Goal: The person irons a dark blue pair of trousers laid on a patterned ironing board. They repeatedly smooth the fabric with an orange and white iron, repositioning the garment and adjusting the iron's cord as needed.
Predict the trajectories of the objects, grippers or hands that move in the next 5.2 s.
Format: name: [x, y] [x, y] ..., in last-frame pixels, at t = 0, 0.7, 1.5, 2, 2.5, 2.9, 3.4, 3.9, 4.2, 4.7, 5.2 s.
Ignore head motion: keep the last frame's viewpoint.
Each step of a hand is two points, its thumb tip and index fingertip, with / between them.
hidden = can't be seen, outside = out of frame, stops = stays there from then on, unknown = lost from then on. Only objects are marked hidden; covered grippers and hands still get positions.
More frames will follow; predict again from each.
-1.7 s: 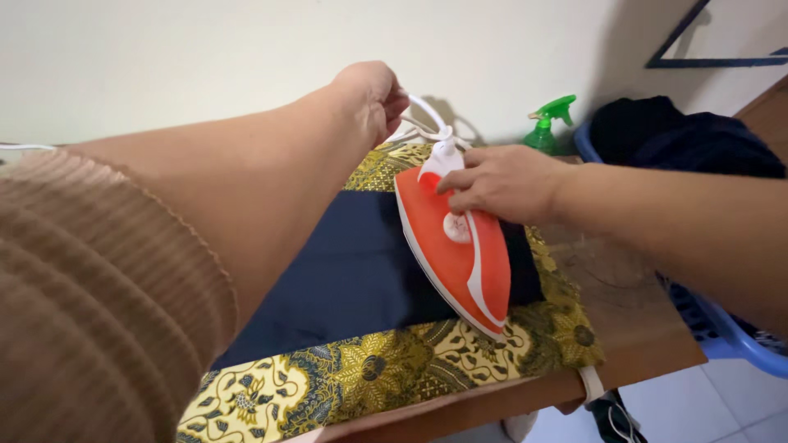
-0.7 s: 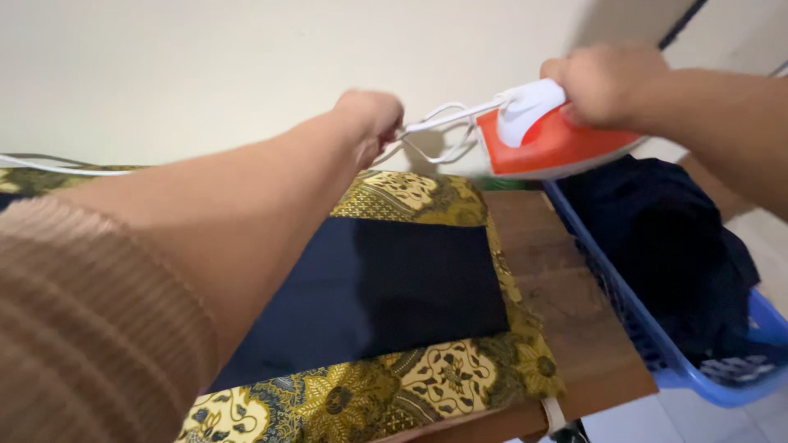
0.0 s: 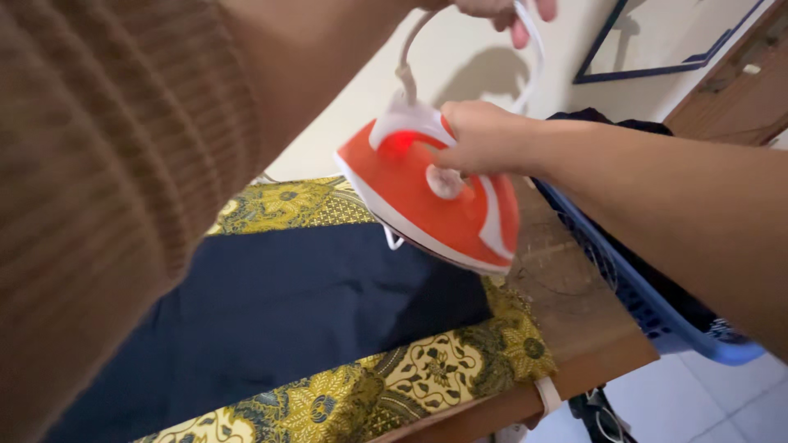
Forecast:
orange and white iron: [431, 191] [409, 168] [326, 140] [297, 171] [285, 199] [306, 230] [309, 227] [325, 170] [256, 197] [229, 289] [192, 345]
white iron power cord: [534, 49] [444, 245] [475, 222] [503, 52] [174, 179] stops
left hand: [472, 22]/[484, 22] [405, 99]/[397, 85] [323, 107]/[332, 82] [285, 156]/[295, 112] [270, 186]/[284, 144] [278, 208]/[298, 171] [295, 204]/[290, 161] [136, 388]/[97, 341] [133, 414]/[92, 370] outside outside
right hand: [438, 162]/[450, 142] [431, 86]/[415, 91] [456, 155]/[459, 166] [469, 11]/[450, 23] [461, 95]/[458, 89] [267, 135]/[302, 169] [243, 145]/[264, 174] [299, 154]/[308, 143] [221, 183]/[235, 155] [188, 286]/[215, 256] [151, 341]/[186, 299]

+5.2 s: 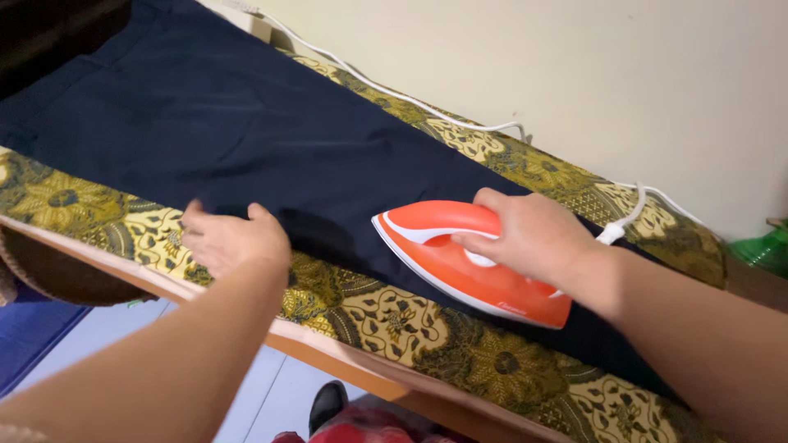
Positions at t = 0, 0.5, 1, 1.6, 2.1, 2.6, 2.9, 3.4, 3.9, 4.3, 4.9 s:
orange and white iron: [478, 262] [630, 308] [659, 301] [651, 311] [583, 286] [479, 294] [459, 296] [440, 299] [442, 276] [425, 282] [391, 280]
dark blue trousers: [302, 160] [302, 160] [302, 160] [302, 160] [302, 160] [321, 168] [327, 174] [343, 178] [340, 157] [361, 141] [333, 134]
left hand: [261, 212]/[207, 206] [417, 279]/[402, 236] [454, 289]/[428, 238] [452, 289]/[426, 239] [375, 256]/[334, 237] [199, 245]/[170, 257] [184, 230]/[157, 238] [190, 240]/[157, 248] [169, 230]/[136, 239] [180, 207]/[158, 214] [158, 203]/[140, 216]
right hand: [460, 241]/[485, 223] [622, 281]/[637, 251] [647, 272]/[646, 243] [645, 294]/[640, 270] [572, 269]/[576, 241] [453, 285]/[461, 250] [437, 277]/[448, 244] [420, 280]/[435, 240] [421, 264]/[434, 221] [393, 260]/[412, 218] [366, 261]/[384, 221]

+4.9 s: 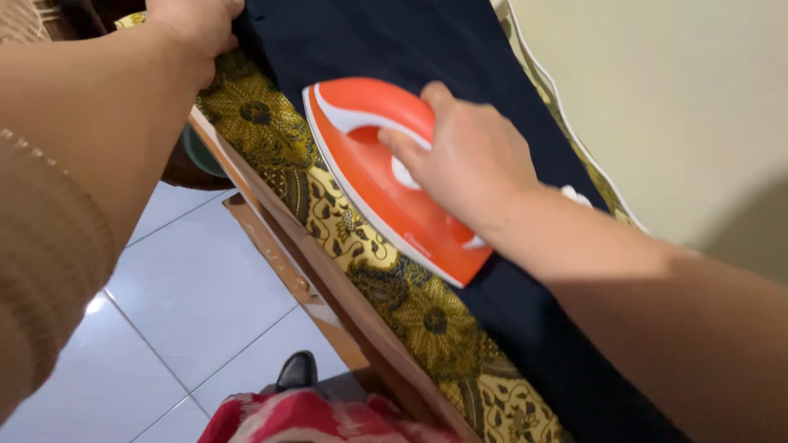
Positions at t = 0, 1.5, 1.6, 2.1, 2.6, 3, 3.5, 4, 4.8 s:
orange and white iron: [396, 181] [520, 198] [560, 170] [524, 155] [527, 276] [589, 241] [621, 303] [612, 253] [577, 247]
dark blue trousers: [431, 55] [412, 117] [427, 138] [403, 141] [468, 175] [468, 175] [468, 175] [460, 158] [448, 175]
left hand: [237, 0]/[216, 4] [322, 105]/[297, 101] [324, 106]/[299, 101] [312, 107]/[262, 61] [422, 203]/[419, 133] [419, 210]/[417, 145] [419, 207]/[421, 149] [394, 173]/[352, 154] [392, 178]/[357, 168]
right hand: [385, 141]/[426, 121] [528, 160]/[557, 142] [562, 127]/[591, 118] [528, 108]/[562, 97] [543, 239]/[564, 234] [603, 206]/[630, 207] [640, 266]/[668, 267] [616, 215]/[640, 207] [577, 210]/[604, 193]

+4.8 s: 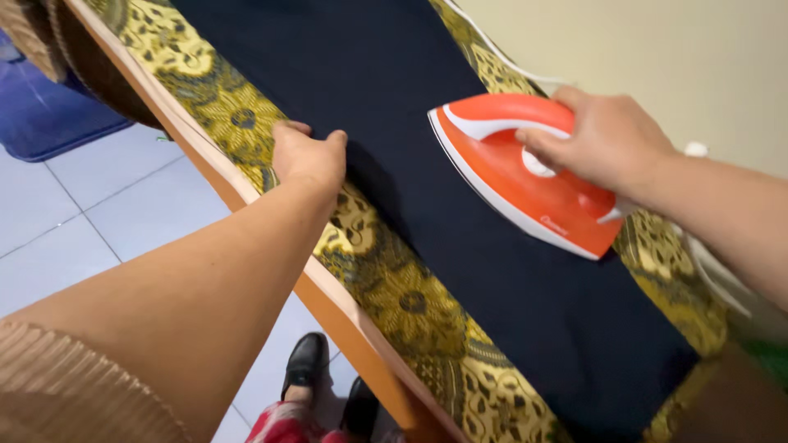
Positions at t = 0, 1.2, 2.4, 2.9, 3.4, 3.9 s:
orange and white iron: [529, 172] [497, 187] [504, 220] [653, 301] [641, 313] [668, 336]
dark blue trousers: [394, 123] [370, 97] [397, 58] [406, 84] stops
left hand: [340, 135]/[304, 130] [319, 139]/[313, 142] [316, 82]/[292, 53] [418, 194]/[413, 151] [415, 193]/[409, 146] [416, 191]/[394, 139]
right hand: [521, 134]/[550, 113] [491, 139]/[523, 115] [498, 184]/[535, 163] [665, 268]/[701, 252] [651, 296]/[662, 272] [684, 320]/[682, 299]

